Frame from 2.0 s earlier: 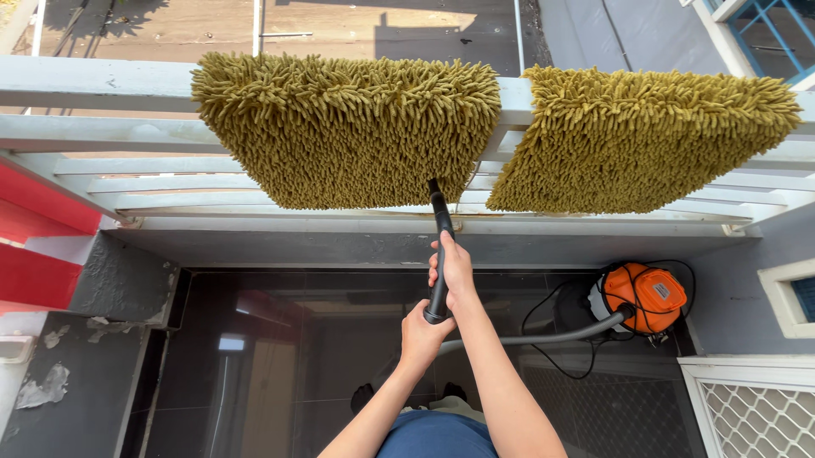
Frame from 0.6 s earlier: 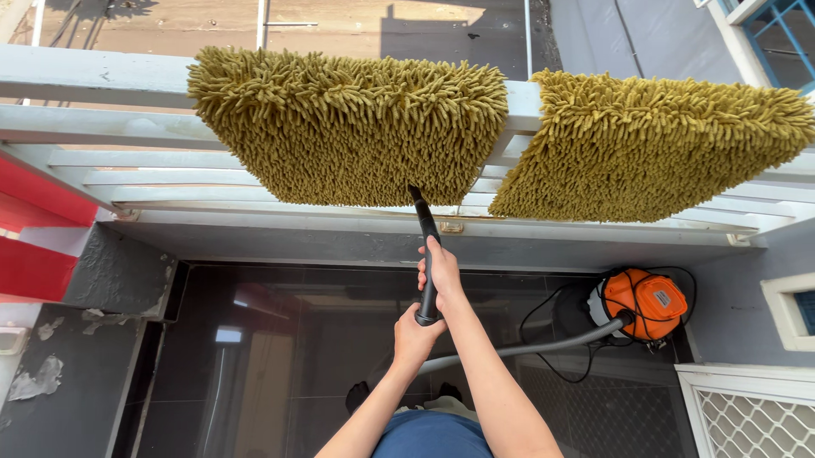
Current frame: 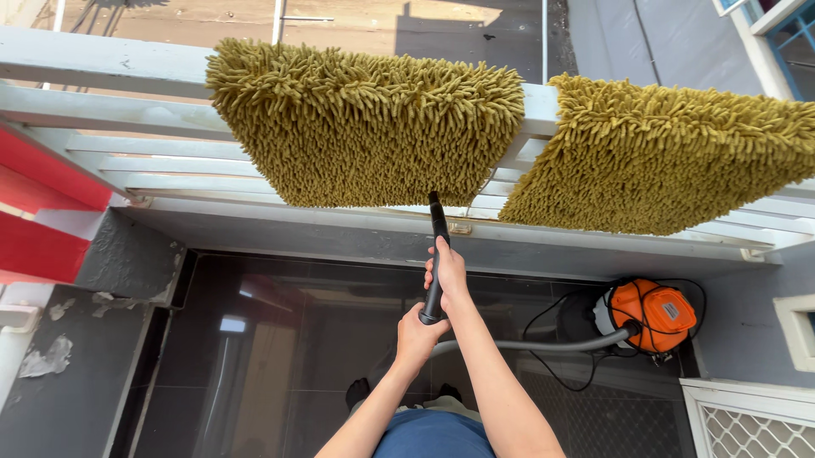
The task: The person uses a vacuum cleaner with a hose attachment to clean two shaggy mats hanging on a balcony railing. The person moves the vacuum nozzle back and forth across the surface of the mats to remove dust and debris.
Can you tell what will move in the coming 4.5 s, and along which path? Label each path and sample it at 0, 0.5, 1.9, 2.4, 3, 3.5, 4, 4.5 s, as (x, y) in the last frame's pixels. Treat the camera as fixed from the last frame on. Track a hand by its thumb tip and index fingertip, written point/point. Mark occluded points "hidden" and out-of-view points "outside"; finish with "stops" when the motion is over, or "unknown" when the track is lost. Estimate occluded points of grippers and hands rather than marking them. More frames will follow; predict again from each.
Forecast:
black vacuum wand with grey hose: (441, 242) (465, 247) (414, 241) (470, 239) (431, 238) (442, 244) (459, 252) (432, 249)
left hand: (450, 322)/(433, 325) (464, 325)/(451, 322) (425, 310)/(413, 312) (468, 308)/(454, 307) (438, 307)/(424, 308) (452, 321)/(438, 320) (466, 333)/(449, 330) (449, 333)/(433, 333)
right hand: (440, 237)/(431, 251) (465, 241)/(453, 254) (413, 232)/(405, 247) (471, 230)/(459, 243) (431, 229)/(421, 243) (443, 239)/(433, 251) (460, 247)/(448, 258) (434, 247)/(423, 259)

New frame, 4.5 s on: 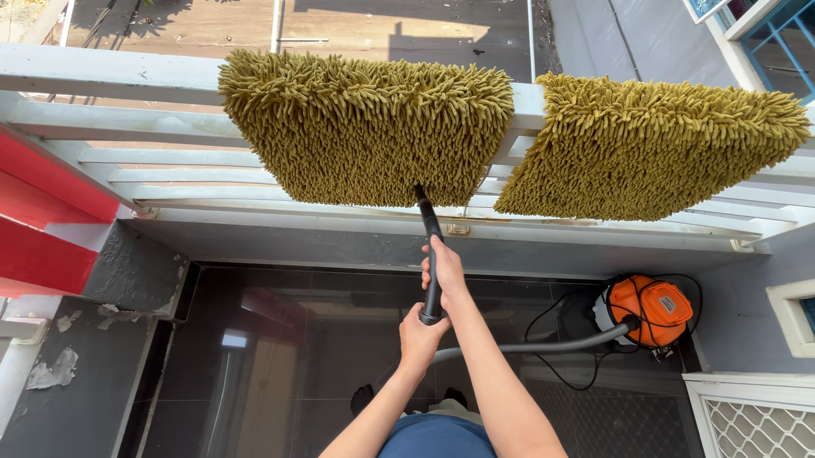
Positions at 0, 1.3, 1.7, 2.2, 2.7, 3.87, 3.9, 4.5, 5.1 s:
black vacuum wand with grey hose: (433, 239) (485, 241) (444, 236) (480, 238) (425, 233) (447, 233) (456, 233) (428, 230) (486, 232)
left hand: (452, 318)/(436, 319) (486, 329)/(469, 325) (458, 323)/(441, 322) (486, 327)/(467, 326) (446, 320)/(429, 321) (461, 322)/(445, 320) (467, 323)/(450, 321) (445, 319)/(429, 319) (485, 325)/(468, 321)
right hand: (435, 237)/(425, 250) (487, 243)/(472, 252) (445, 238)/(432, 248) (481, 243)/(467, 251) (427, 238)/(415, 248) (448, 237)/(436, 246) (457, 237)/(444, 247) (428, 234)/(415, 243) (489, 236)/(472, 244)

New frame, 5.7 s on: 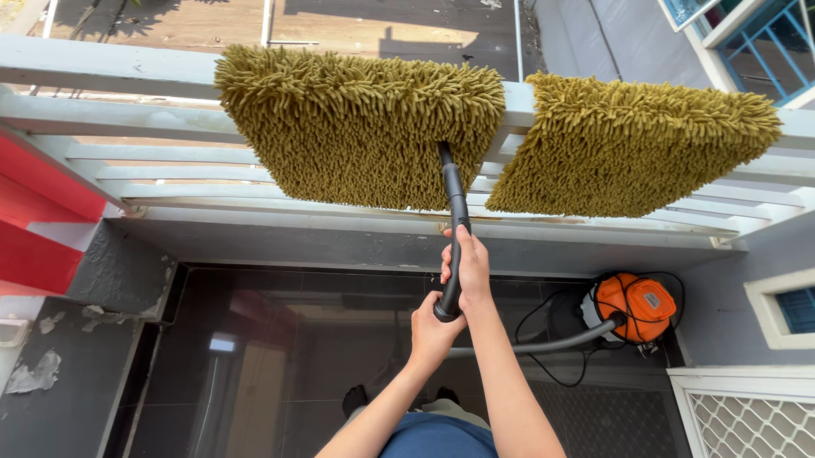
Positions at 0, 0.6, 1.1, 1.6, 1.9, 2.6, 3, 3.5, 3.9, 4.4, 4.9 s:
black vacuum wand with grey hose: (461, 221) (412, 215) (480, 218) (411, 213) (465, 214) (414, 206) (486, 209) (443, 198) (458, 200) (448, 194) (433, 199)
left hand: (466, 313)/(451, 307) (433, 304)/(418, 302) (481, 310)/(465, 306) (431, 305)/(415, 301) (466, 309)/(450, 304) (436, 301)/(421, 301) (477, 305)/(462, 298) (450, 295)/(434, 291) (468, 293)/(451, 292) (457, 290)/(441, 287) (451, 291)/(436, 292)
right hand: (462, 227)/(447, 234) (413, 222)/(400, 231) (481, 225)/(464, 232) (413, 222)/(400, 231) (466, 223)/(449, 230) (413, 221)/(402, 229) (485, 220)/(467, 225) (439, 209)/(427, 217) (456, 211)/(442, 217) (446, 205)/(433, 213) (435, 211)/(420, 219)

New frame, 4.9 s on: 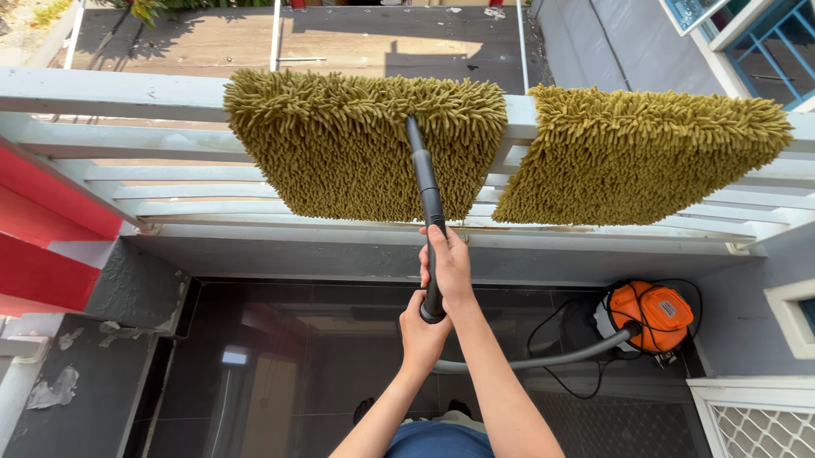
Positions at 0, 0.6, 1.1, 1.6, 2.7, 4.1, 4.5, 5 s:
black vacuum wand with grey hose: (433, 215) (431, 220) (399, 241) (384, 242) (399, 219) (431, 227) (434, 244) (437, 231)
left hand: (454, 307)/(438, 307) (450, 313)/(435, 314) (418, 324)/(404, 329) (399, 324)/(385, 328) (414, 317)/(399, 316) (451, 320)/(435, 321) (452, 326)/(435, 332) (457, 323)/(441, 325)
right hand: (435, 227)/(421, 235) (429, 236)/(418, 242) (397, 246)/(388, 255) (381, 246)/(372, 256) (396, 235)/(385, 240) (430, 235)/(419, 244) (433, 246)/(422, 256) (438, 241)/(424, 250)

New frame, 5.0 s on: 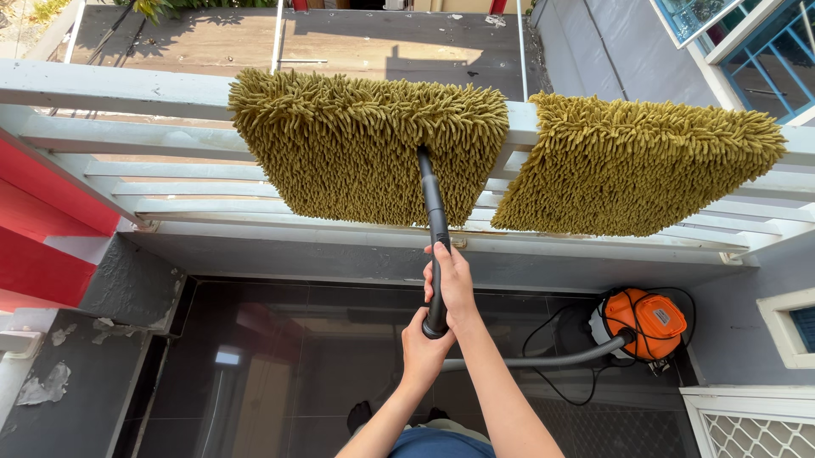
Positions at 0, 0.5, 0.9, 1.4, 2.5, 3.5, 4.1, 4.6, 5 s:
black vacuum wand with grey hose: (439, 234) (451, 234) (453, 233) (459, 228) (461, 238) (472, 235) (485, 226) (487, 236) (482, 248)
left hand: (458, 325)/(441, 327) (467, 326)/(450, 327) (468, 326)/(451, 325) (471, 325)/(455, 323) (474, 327)/(457, 329) (479, 327)/(463, 327) (489, 322)/(472, 318) (491, 328)/(474, 326) (488, 333)/(470, 337)
right hand: (440, 244)/(426, 252) (450, 240)/(436, 247) (453, 245)/(439, 252) (461, 241)/(446, 247) (461, 247)/(448, 256) (473, 245)/(459, 254) (485, 236)/(469, 243) (487, 242)/(473, 250) (481, 248)/(468, 258)

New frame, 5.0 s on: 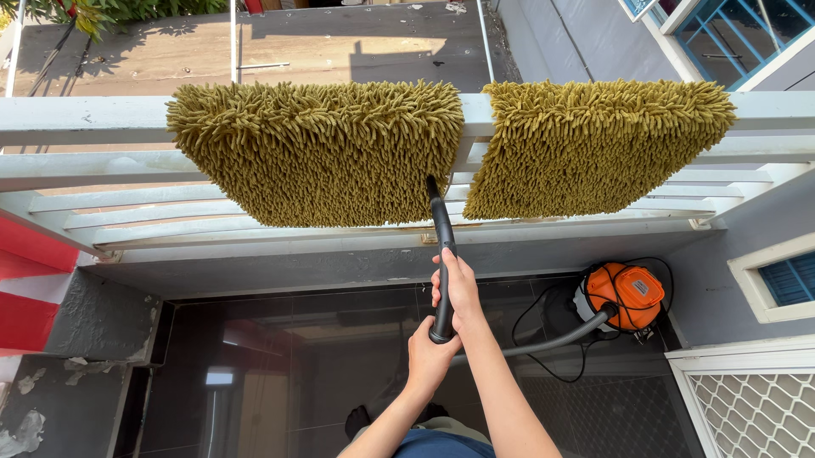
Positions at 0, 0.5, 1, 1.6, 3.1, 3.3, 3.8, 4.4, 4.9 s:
black vacuum wand with grey hose: (447, 248) (457, 234) (465, 233) (472, 228) (422, 249) (416, 238) (425, 225) (419, 232) (419, 235)
left hand: (462, 334)/(445, 339) (468, 329)/(450, 328) (471, 327)/(454, 329) (472, 324)/(456, 320) (448, 329)/(435, 332) (443, 327)/(428, 334) (447, 326)/(432, 329) (444, 330)/(427, 335) (441, 326)/(427, 329)
right hand: (446, 249)/(435, 260) (458, 243)/(444, 251) (467, 238)/(452, 246) (473, 235)/(456, 242) (451, 262)/(438, 271) (484, 354)/(491, 366) (469, 408)/(486, 421) (422, 248)/(432, 214) (417, 244)/(428, 213)

